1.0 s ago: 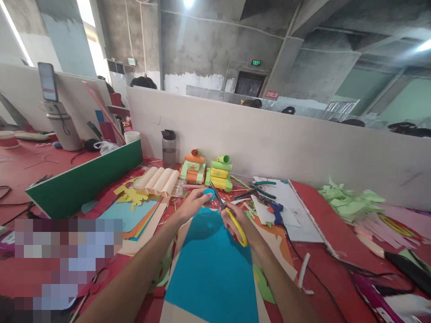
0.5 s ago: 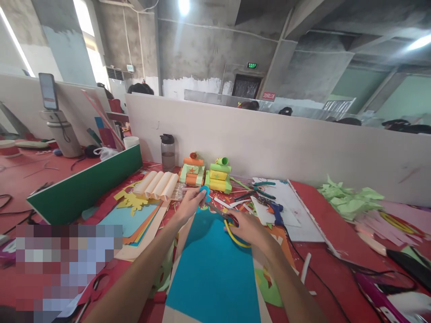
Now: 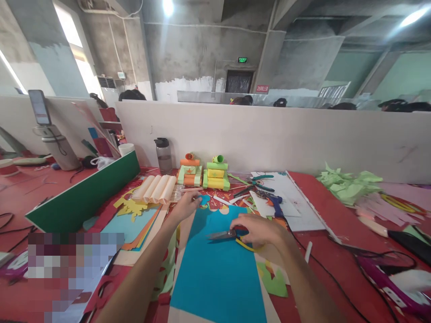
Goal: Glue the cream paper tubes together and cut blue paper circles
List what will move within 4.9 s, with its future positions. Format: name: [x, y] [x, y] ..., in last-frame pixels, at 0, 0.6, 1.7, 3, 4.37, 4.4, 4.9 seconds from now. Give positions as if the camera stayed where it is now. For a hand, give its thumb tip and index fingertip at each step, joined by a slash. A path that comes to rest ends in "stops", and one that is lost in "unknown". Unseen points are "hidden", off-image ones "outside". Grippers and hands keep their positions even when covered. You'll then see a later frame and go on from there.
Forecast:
yellow-handled scissors: [233, 236] [252, 230] [272, 232] stops
large blue paper sheet: [217, 263] [217, 263] [218, 261] [210, 269] [213, 277] stops
left hand: [203, 198]/[201, 203] [208, 218]/[205, 218] [209, 211]/[207, 210] [199, 188]/[198, 191] [205, 212]/[209, 210] [204, 212]/[208, 210] [207, 211]/[210, 214]
right hand: [246, 239]/[232, 233] [260, 236]/[252, 229] [236, 217]/[233, 202] [223, 217]/[223, 214] [223, 215]/[221, 220] [223, 215]/[221, 220] [222, 213]/[220, 210]

